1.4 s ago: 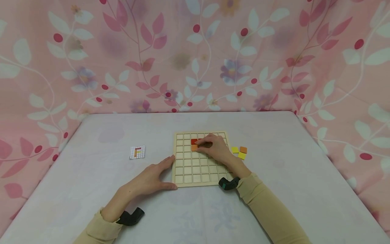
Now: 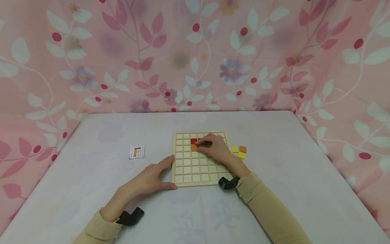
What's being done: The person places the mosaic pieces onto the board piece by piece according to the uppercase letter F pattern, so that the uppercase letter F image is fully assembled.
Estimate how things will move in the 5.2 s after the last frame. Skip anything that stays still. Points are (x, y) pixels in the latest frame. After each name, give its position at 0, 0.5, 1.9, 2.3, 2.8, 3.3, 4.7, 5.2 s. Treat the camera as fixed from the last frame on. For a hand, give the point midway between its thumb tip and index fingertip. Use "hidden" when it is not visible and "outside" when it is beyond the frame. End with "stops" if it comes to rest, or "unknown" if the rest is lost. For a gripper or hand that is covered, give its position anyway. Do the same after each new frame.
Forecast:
orange square tile: (243, 149) (243, 149) (243, 149) (244, 150) (244, 149) (244, 149) (228, 143) (213, 141)
right hand: (195, 147) (216, 140) (247, 146) (246, 148) (245, 149) (245, 149) (231, 142) (215, 141)

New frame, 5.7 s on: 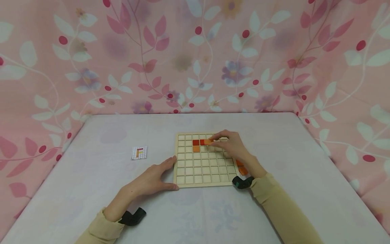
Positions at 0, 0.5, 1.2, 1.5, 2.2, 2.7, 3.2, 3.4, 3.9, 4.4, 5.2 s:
orange square tile: (208, 142) (198, 147) (197, 153) stops
right hand: (209, 142) (200, 147) (197, 153) (197, 155) (197, 156) (197, 156) (198, 154) (206, 149) (231, 153) (243, 161) (242, 161)

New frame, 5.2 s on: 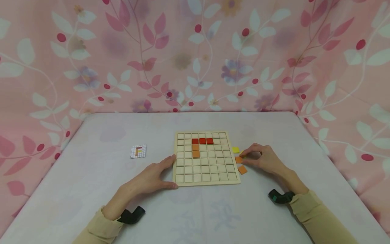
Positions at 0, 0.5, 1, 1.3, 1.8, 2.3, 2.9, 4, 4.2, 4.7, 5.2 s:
orange square tile: (239, 160) (239, 160) (239, 159) (240, 156) (227, 156) (212, 156) (200, 157) (196, 160) stops
right hand: (241, 160) (242, 161) (241, 160) (242, 156) (229, 157) (213, 157) (201, 157) (197, 161) stops

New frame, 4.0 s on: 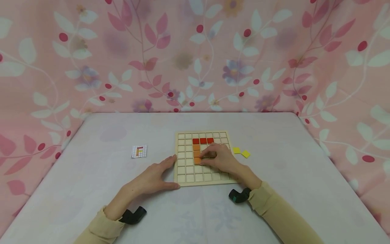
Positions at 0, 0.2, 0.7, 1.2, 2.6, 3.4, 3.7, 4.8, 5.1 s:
orange square tile: (243, 171) (243, 171) (243, 171) (243, 171) (243, 171) (243, 168) (242, 166) (235, 160) (224, 161)
right hand: (198, 161) (198, 161) (198, 161) (198, 161) (240, 163) (244, 168) (244, 167) (237, 160) (225, 161)

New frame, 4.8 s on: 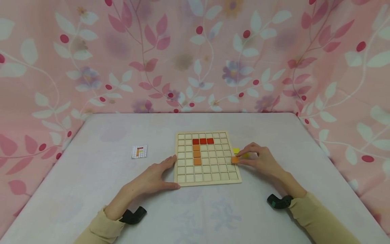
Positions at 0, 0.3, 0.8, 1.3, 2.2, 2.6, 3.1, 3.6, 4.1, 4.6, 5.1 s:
orange square tile: (235, 160) (223, 161) (208, 163) (200, 165) (198, 168) stops
right hand: (236, 160) (225, 161) (209, 163) (201, 166) (199, 169) (199, 170) (199, 170) (199, 170) (202, 164) (223, 151) (236, 147)

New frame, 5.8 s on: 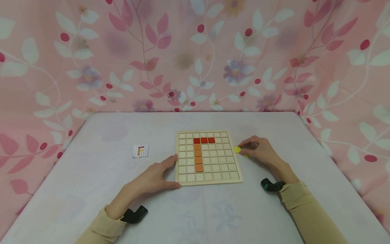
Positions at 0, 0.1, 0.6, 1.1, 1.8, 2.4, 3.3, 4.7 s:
yellow square tile: (238, 150) (238, 150) (238, 150) (235, 146) (215, 151) (206, 154) stops
right hand: (239, 150) (239, 150) (239, 150) (236, 146) (216, 152) (206, 153) stops

